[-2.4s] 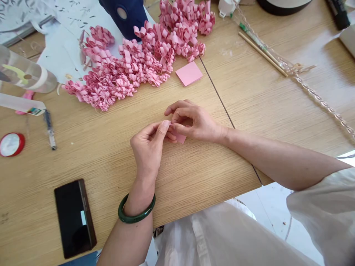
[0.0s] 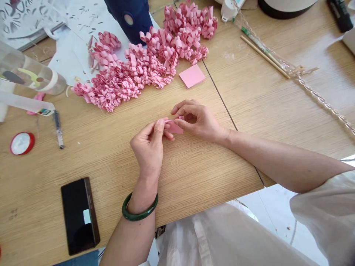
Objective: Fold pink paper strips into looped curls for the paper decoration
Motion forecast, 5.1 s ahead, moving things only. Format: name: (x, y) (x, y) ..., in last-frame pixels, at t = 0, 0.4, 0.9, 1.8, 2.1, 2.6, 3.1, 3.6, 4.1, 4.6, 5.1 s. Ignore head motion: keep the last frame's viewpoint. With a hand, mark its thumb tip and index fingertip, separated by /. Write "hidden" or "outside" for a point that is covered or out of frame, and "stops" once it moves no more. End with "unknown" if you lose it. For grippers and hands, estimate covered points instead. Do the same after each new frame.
small pink slitted paper: (174, 126) (176, 128) (178, 130) (178, 130) (179, 131) stops
left hand: (162, 118)/(169, 119) (164, 120)/(167, 125) (167, 120)/(170, 125) (163, 118)/(170, 120) (168, 120)/(172, 123) (168, 121)/(172, 124) (170, 122)/(171, 125) (172, 122)/(171, 125) (168, 121)/(173, 122) stops

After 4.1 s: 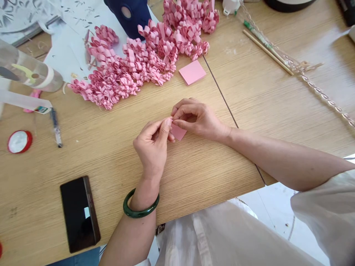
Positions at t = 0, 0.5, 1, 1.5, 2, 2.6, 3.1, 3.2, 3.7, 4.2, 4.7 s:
small pink slitted paper: (178, 131) (178, 132) (177, 131) (178, 132) (178, 132) (176, 125) (174, 118) (173, 121) (169, 124) (168, 126) (169, 127)
left hand: (168, 119)/(173, 119) (170, 121)/(171, 120) (168, 120)/(172, 121) (169, 121)/(171, 119) (172, 122)/(172, 121) (153, 115)/(150, 107) (180, 122)/(167, 106) (180, 122)/(168, 108) (174, 120)/(162, 105) (173, 122)/(162, 106) (176, 123)/(165, 107)
right hand: (172, 122)/(175, 124) (173, 122)/(174, 125) (174, 122)/(174, 124) (174, 122)/(174, 125) (174, 123)/(175, 125) (172, 117)/(174, 119) (173, 112)/(177, 114) (172, 115)/(176, 117) (169, 120)/(176, 120) stops

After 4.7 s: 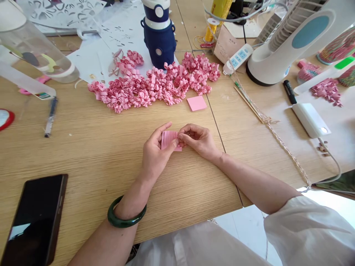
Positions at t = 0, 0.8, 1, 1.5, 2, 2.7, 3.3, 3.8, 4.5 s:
left hand: (179, 138)/(171, 123) (178, 138)/(169, 123) (176, 137)/(168, 124) (178, 139)/(170, 124) (178, 139)/(172, 125) (176, 137)/(169, 125) (177, 136)/(167, 123) (179, 137)/(168, 123) (177, 136)/(164, 122)
right hand: (175, 137)/(179, 136) (176, 136)/(178, 137) (176, 135)/(176, 136) (176, 135)/(178, 137) (176, 135)/(178, 137) (177, 136)/(178, 136) (178, 136)/(181, 136) (178, 137)/(176, 129) (176, 138)/(176, 136)

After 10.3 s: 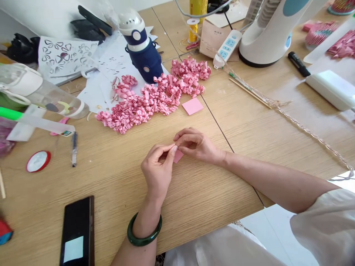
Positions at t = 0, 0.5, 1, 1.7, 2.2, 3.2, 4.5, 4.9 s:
left hand: (175, 147)/(176, 146) (177, 147)/(176, 146) (177, 147)/(175, 146) (178, 148)/(177, 147) (178, 149)/(178, 150) (168, 143)/(173, 144) (175, 146)/(176, 146) (175, 146)/(176, 145)

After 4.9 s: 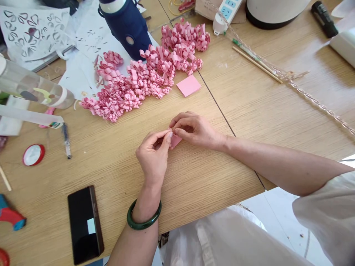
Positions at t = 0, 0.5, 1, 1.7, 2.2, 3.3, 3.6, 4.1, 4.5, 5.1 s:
left hand: (171, 133)/(172, 131) (172, 134)/(172, 133) (172, 134)/(173, 132) (171, 132)/(170, 130) (171, 132)/(168, 125) (169, 131)/(171, 132) stops

